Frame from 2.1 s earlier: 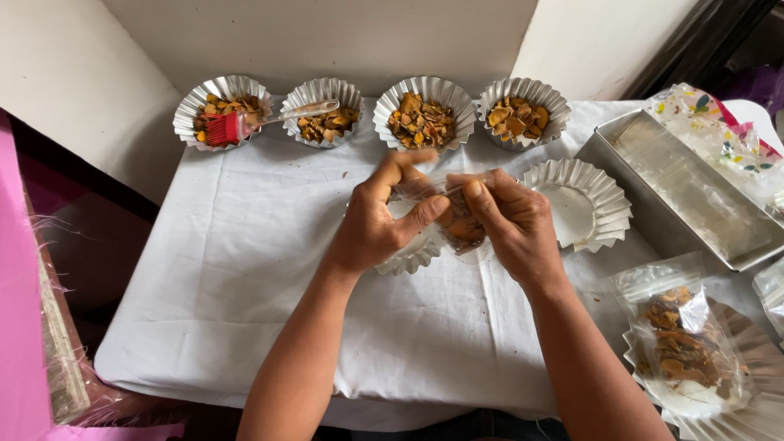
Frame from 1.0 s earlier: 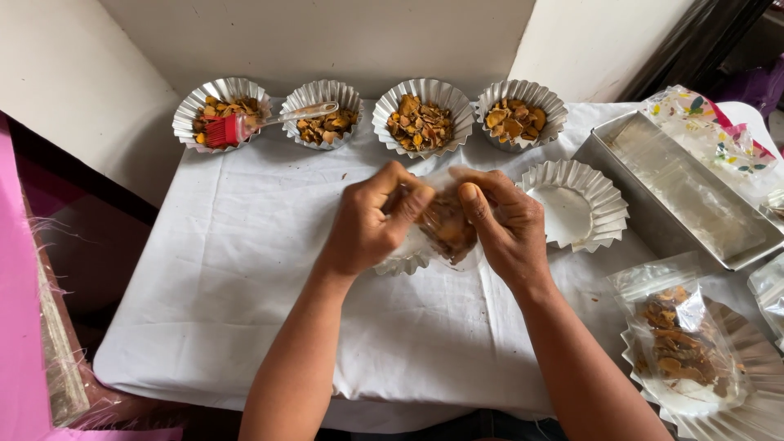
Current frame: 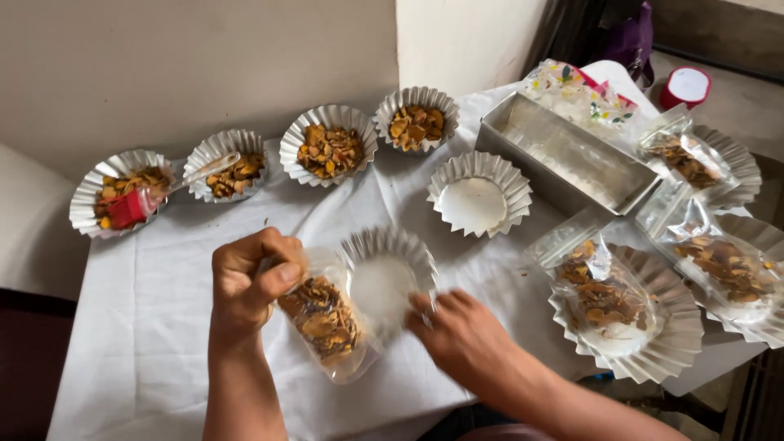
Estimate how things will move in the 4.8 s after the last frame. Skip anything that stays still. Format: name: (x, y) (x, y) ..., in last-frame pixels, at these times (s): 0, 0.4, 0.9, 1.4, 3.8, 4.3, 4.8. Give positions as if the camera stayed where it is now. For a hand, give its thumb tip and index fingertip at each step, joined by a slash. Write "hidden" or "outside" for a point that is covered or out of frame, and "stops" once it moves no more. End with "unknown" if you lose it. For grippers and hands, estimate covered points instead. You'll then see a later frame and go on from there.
clear zip bag of dried slices: (325, 316) (350, 324) (463, 330) (458, 321) hidden hidden hidden
fluted metal tin: (383, 284) (473, 334) (481, 340) (481, 340) hidden hidden hidden
fluted metal tin of dried slices: (122, 194) (122, 194) (122, 194) (122, 194) (122, 194) (92, 210) (100, 228)
red silicone brush with clear handle: (163, 194) (163, 194) (163, 194) (163, 194) (163, 194) (140, 205) (155, 208)
left hand: (295, 269)/(289, 281) (334, 280)/(327, 293) (447, 297)/(440, 311) (400, 302)/(406, 273) (302, 283)/(292, 257) (133, 244)/(111, 233) (139, 259)/(140, 252)
right hand: (422, 323)/(410, 321) (527, 373)/(514, 371) (543, 381)/(545, 340) (535, 399)/(527, 343) unknown

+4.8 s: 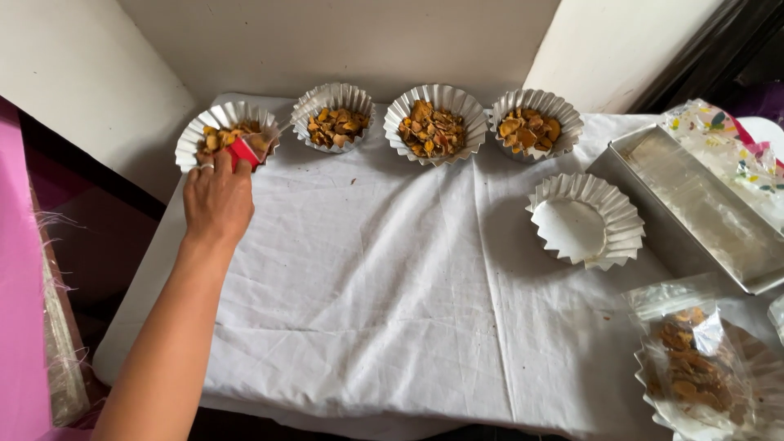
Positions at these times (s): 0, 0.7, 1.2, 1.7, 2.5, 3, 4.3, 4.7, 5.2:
fluted metal tin of dried slices: (227, 138) (359, 257) (434, 227) (441, 228) (440, 223) (433, 226) stops
red silicone brush with clear handle: (274, 135) (368, 223) (421, 191) (424, 190) (426, 185) (431, 173) (384, 165) (376, 163) (370, 163)
fluted metal tin: (586, 220) (586, 220) (586, 220) (586, 220) (586, 220) (586, 220) (551, 216) stops
left hand: (239, 178)/(241, 171) (409, 279)/(411, 287) (502, 223)/(496, 237) (411, 192)/(421, 172) (413, 197)/(430, 191) (429, 185)/(447, 169) (398, 158)/(401, 186) (392, 157)/(393, 172) (386, 157)/(396, 179)

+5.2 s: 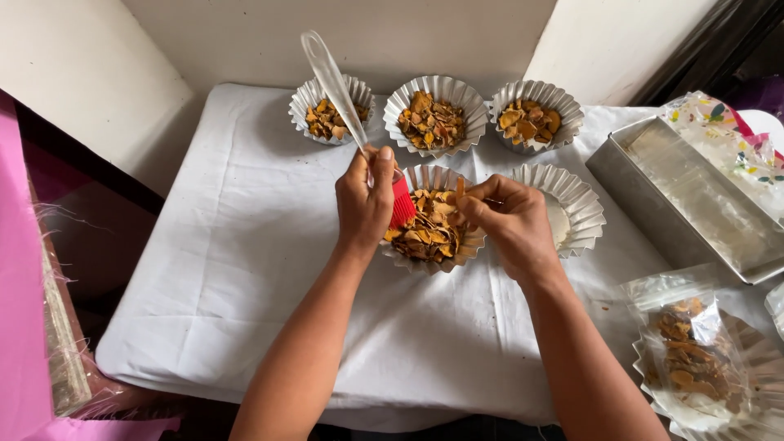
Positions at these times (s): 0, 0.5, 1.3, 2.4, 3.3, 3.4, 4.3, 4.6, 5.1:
red silicone brush with clear handle: (369, 156) (381, 170) (380, 162) (370, 162) (375, 159) (368, 155) (400, 168) stops
narrow dried orange slice: (461, 190) (452, 212) hidden hidden (523, 225) stops
narrow dried orange slice: hidden hidden hidden (452, 191) (512, 209) (512, 209) hidden hidden hidden
left hand: (385, 150)/(395, 173) (396, 171)/(409, 175) (409, 166)/(408, 161) (400, 160)/(401, 156) (402, 159)/(402, 155) (392, 155)/(396, 154) (420, 172)/(417, 171) (421, 171)/(417, 169) (425, 173)/(422, 173)
right hand: (454, 205)/(461, 205) (444, 212)/(445, 200) (506, 207)/(511, 203) (467, 206)/(463, 194) (430, 231)/(435, 227) (434, 226)/(436, 220) (522, 209)/(526, 205) (450, 219)/(450, 201) (440, 239)/(443, 237)

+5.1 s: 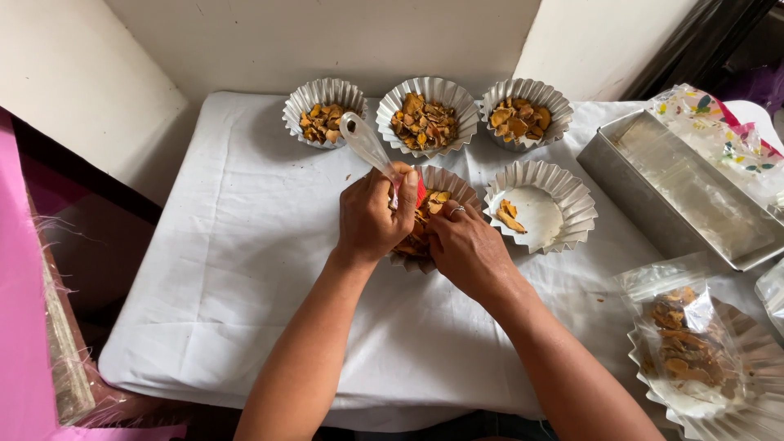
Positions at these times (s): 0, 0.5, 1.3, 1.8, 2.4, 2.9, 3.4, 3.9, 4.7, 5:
red silicone brush with clear handle: (392, 174) (388, 176) (366, 181) (360, 178) (370, 173) (372, 172) (373, 172) (375, 172) (370, 178) (369, 178)
left hand: (411, 176)/(408, 176) (411, 177)/(409, 176) (399, 181)/(403, 179) (391, 175)/(393, 167) (399, 173)/(395, 163) (404, 171)/(397, 162) (403, 168)/(397, 160) (403, 170)/(396, 163) (402, 175)/(399, 170) (402, 175)/(400, 169)
right hand: (431, 240)/(435, 238) (434, 228)/(437, 223) (439, 216)/(438, 204) (438, 206)/(437, 188) (521, 208)/(517, 206) (476, 197)/(484, 182) (428, 238)/(429, 228) (425, 228)/(431, 227) (432, 217)/(430, 208) (429, 220)/(429, 199)

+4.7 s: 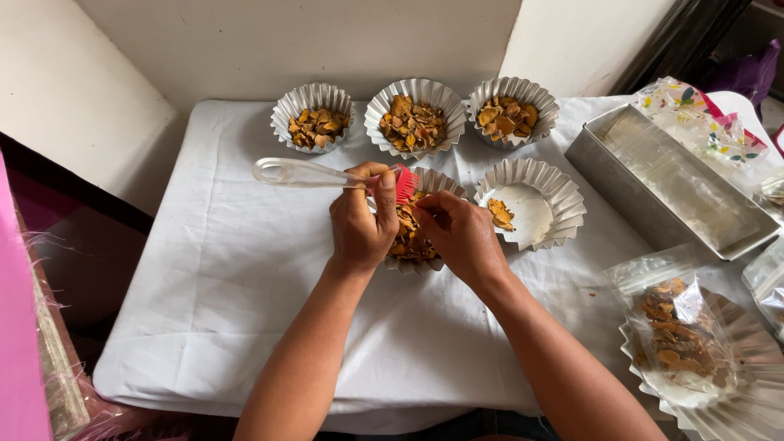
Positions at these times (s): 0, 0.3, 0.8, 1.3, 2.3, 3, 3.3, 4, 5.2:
red silicone brush with clear handle: (355, 181) (355, 181) (351, 187) (329, 199) (352, 185) (347, 188) (358, 189) (348, 174) (365, 181)
left hand: (387, 177)/(384, 171) (387, 176)/(385, 171) (380, 181)/(381, 175) (367, 184)/(371, 177) (381, 178)/(382, 171) (380, 179)/(381, 171) (387, 180)/(387, 175) (377, 172)/(379, 165) (398, 178)/(396, 170)
right hand: (420, 218)/(418, 209) (418, 221)/(417, 200) (431, 209)/(427, 180) (427, 200)/(422, 183) (493, 203)/(492, 200) (397, 251)/(407, 239) (410, 242)/(419, 238) (436, 195)/(428, 198) (433, 227)/(434, 217)

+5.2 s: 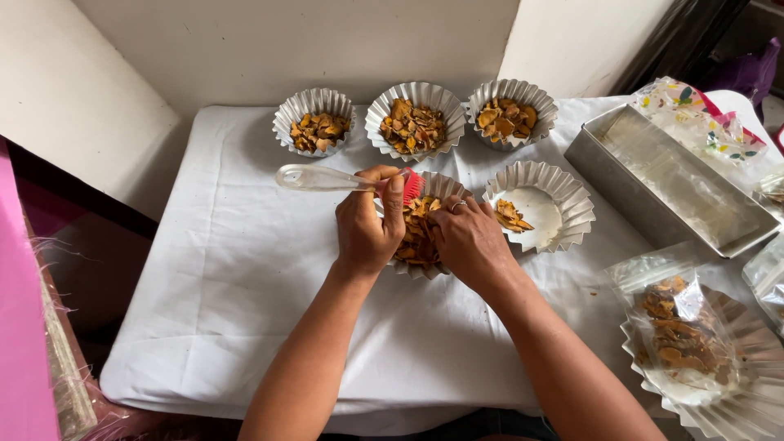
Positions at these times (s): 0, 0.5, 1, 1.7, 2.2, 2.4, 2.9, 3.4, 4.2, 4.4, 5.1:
red silicone brush with clear handle: (365, 184) (369, 186) (360, 191) (356, 207) (385, 195) (346, 202) (348, 178) (331, 175) (362, 181) stops
round dried orange slice: hidden hidden hidden (435, 188) (428, 195) (426, 197) (428, 196) (430, 194) hidden hidden (514, 209)
left hand: (398, 181)/(396, 173) (401, 184)/(397, 175) (392, 188)/(393, 180) (391, 197)/(392, 188) (403, 190)/(407, 186) (379, 190)/(383, 182) (363, 175)/(372, 175) (358, 171)/(363, 168) (394, 179)/(391, 174) stops
right hand: (434, 229)/(435, 219) (429, 223)/(433, 222) (432, 207)/(434, 205) (440, 198)/(436, 176) (437, 199)/(433, 177) (436, 199)/(431, 180) (437, 199)/(432, 183) (439, 204)/(435, 187) (517, 200)/(513, 184) (465, 210)/(463, 193) (439, 226)/(433, 222)

